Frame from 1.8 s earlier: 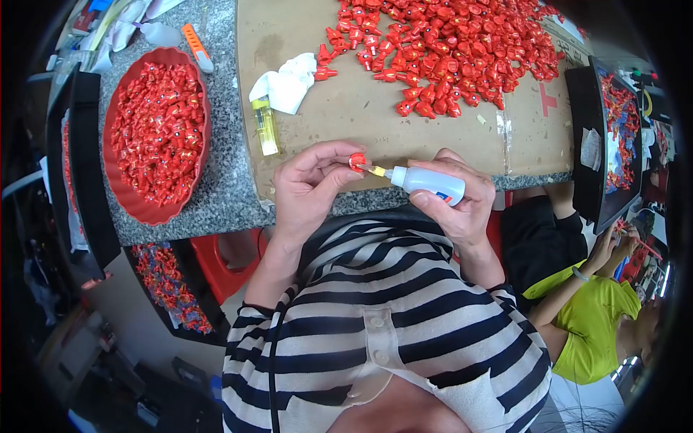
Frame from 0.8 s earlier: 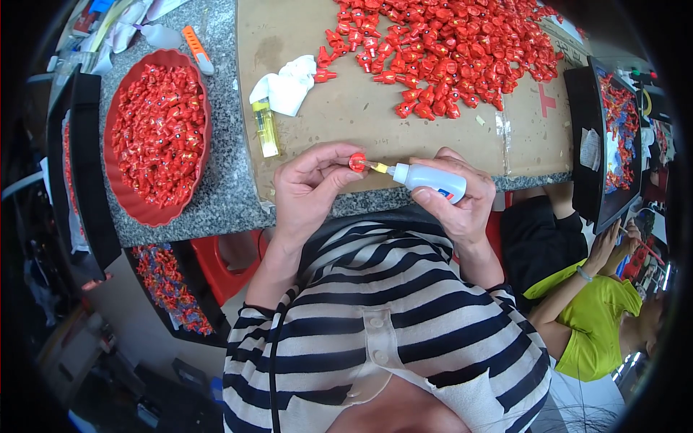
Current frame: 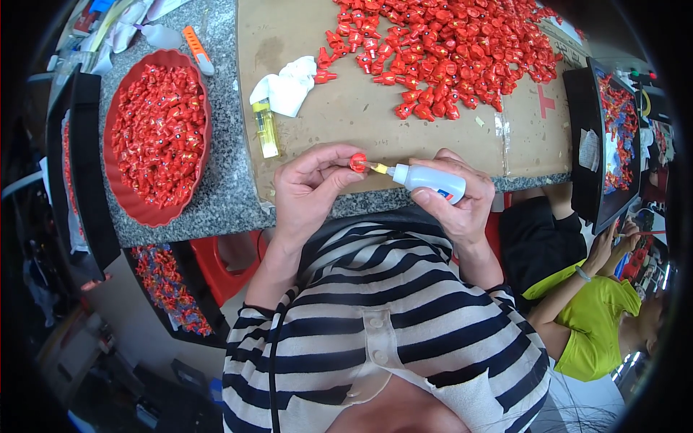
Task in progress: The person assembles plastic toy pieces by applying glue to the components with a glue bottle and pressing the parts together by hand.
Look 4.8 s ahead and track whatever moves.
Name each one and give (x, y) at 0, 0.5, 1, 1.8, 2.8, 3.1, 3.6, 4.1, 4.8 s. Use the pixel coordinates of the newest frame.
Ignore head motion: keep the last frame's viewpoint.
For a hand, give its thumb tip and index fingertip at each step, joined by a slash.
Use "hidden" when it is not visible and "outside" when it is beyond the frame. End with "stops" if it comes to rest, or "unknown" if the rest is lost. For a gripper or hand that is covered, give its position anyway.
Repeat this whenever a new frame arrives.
glue bottle with yellow nozzle: (432, 184) (434, 185) (432, 184) (437, 178) (436, 185) (432, 186) (432, 177) (388, 127) (372, 116)
red pointed toy head: (358, 162) (356, 159) (356, 159) (356, 159) (353, 156) (355, 156) (357, 159) (347, 163) (338, 168)

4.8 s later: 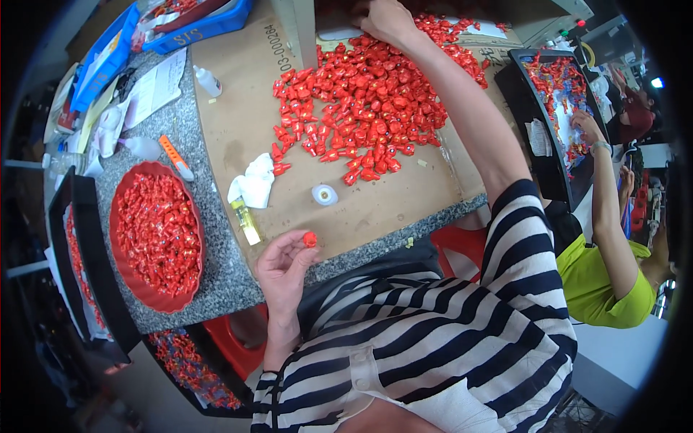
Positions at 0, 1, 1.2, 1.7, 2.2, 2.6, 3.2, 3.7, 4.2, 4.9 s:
red pointed toy head: (310, 239) (335, 244) (338, 244) (341, 247) (342, 247) (341, 247) (336, 244) (337, 245) (334, 245) hidden
left hand: (311, 249)/(302, 231) (338, 250)/(329, 235) (338, 249)/(332, 235) (341, 253)/(336, 237) (342, 254)/(339, 238) (338, 252)/(337, 237) (339, 252)/(328, 237) (337, 250)/(329, 243) (334, 251)/(325, 240) (203, 249)/(185, 245)
right hand: (358, 18)/(359, 14) (351, 236)/(345, 227) (351, 237)/(345, 227) (351, 245)/(347, 233) (351, 246)/(349, 234) (351, 245)/(348, 234) (354, 245)/(348, 231) (351, 243)/(346, 233) (347, 242)/(342, 232) (337, 210)/(338, 172)

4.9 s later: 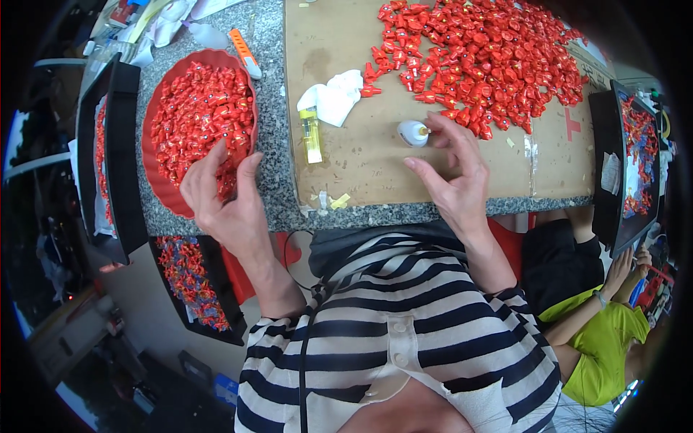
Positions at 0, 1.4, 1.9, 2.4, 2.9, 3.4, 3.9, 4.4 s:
glue bottle with yellow nozzle: (413, 133) (449, 164) (487, 196) (475, 201) stops
red pointed toy head: (369, 91) (424, 194) (410, 179) stops
left hand: (251, 155)/(232, 144) (425, 200)/(426, 180) (402, 185)/(407, 167) stops
right hand: (415, 158)/(431, 119) (427, 173)/(442, 139) (466, 203)/(479, 173) (454, 209)/(462, 186) unknown

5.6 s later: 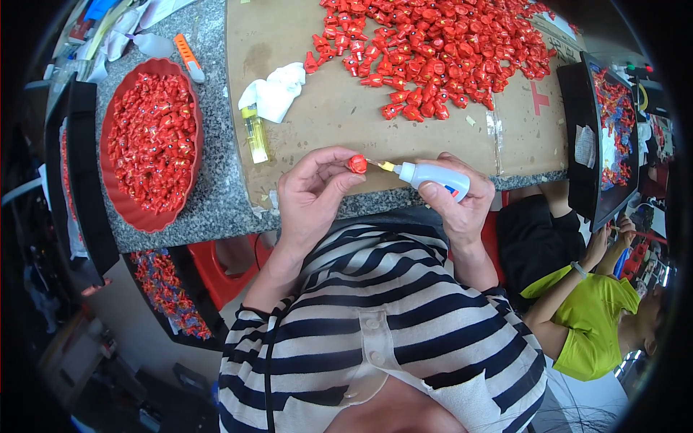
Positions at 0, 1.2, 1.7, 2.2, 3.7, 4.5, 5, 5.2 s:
glue bottle with yellow nozzle: (435, 180) (434, 183) (436, 182) (434, 187) (369, 123) stops
red pointed toy head: (357, 163) (354, 163) (353, 163) (353, 163) (332, 169) (337, 173) (355, 176) (368, 180)
small red toy piece: hidden hidden hidden hidden hidden hidden (419, 139) (394, 178)
left hand: (356, 174)/(353, 152) (352, 170)/(347, 150) (352, 172)/(345, 150) (352, 171)/(345, 151) (332, 180)/(332, 160) (334, 180)/(334, 161) (350, 183)/(349, 162) (363, 187)/(362, 168)
right hand: (415, 187)/(420, 165) (417, 190)/(420, 170) (418, 189)/(421, 170) (417, 194)/(419, 172) (393, 136)/(405, 96) outside (439, 134)/(427, 118) (410, 177)/(397, 164)

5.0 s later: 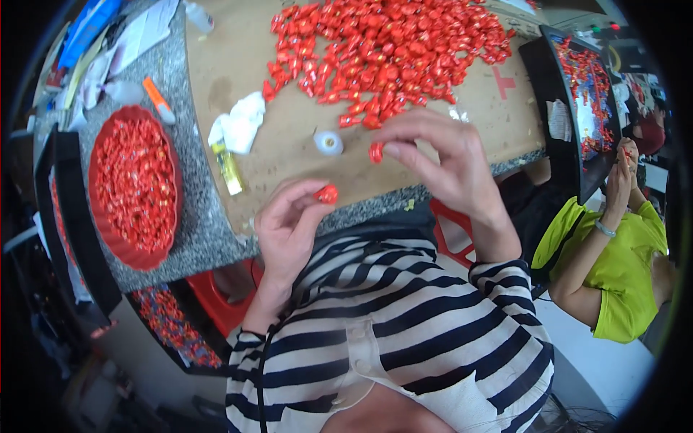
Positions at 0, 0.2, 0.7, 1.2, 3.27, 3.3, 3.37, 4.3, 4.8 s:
red pointed toy head: (326, 195) (339, 197) (337, 201) (344, 203) (334, 202) (334, 202) (334, 201) (337, 210) (331, 205)
small red toy piece: (376, 152) (360, 192) (349, 196) (356, 195) (347, 193) (347, 193) (347, 193) (347, 207) (344, 197)
left hand: (323, 202)/(318, 182) (336, 204)/(331, 187) (339, 209)/(333, 190) (342, 209)/(339, 192) (333, 211)/(330, 192) (331, 210)/(329, 192) (330, 209)/(329, 192) (331, 213)/(331, 203) (328, 212)/(326, 197)
right hand: (395, 142)/(380, 129) (375, 188)/(360, 178) (362, 197)/(351, 182) (364, 201)/(358, 183) (356, 198)/(349, 183) (356, 198)/(349, 184) (355, 199)/(349, 185) (352, 209)/(353, 196) (350, 202)/(348, 188)

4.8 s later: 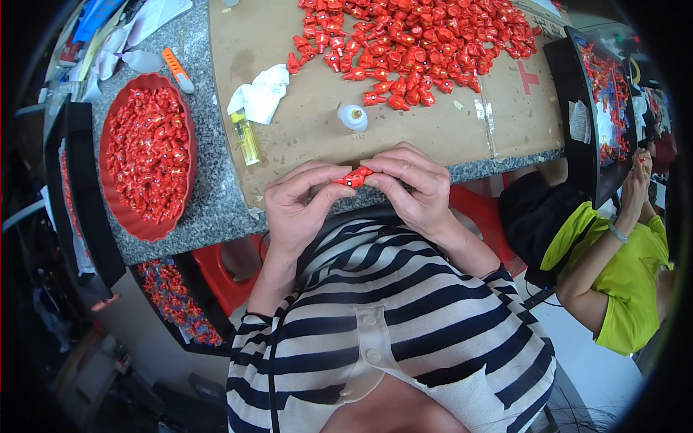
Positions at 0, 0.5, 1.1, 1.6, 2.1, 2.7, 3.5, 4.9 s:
glue bottle with yellow nozzle: (353, 117) (353, 117) (379, 121) (424, 126) (392, 146) (417, 176) (411, 173) (418, 172)
red pointed toy head: (350, 180) (270, 166) hidden hidden hidden hidden hidden hidden
small red toy piece: (364, 172) (279, 151) hidden hidden hidden hidden hidden hidden
red pointed toy head: hidden hidden hidden (353, 80) (362, 165) (342, 162) (343, 158) (339, 155)
left hand: (347, 187)/(345, 171) (273, 173)/(258, 159) (281, 124)/(272, 108) (346, 95)/(344, 80) (366, 168)/(360, 147) (346, 171)/(339, 147) (346, 167)/(341, 144) (343, 165)/(337, 142)
right hand: (370, 178)/(370, 163) (371, 152)/(388, 110) (372, 133)/(379, 105) (398, 137)/(413, 108) (373, 157)/(378, 126) (398, 191)/(406, 160) (396, 184)/(401, 161) (402, 184)/(407, 160)

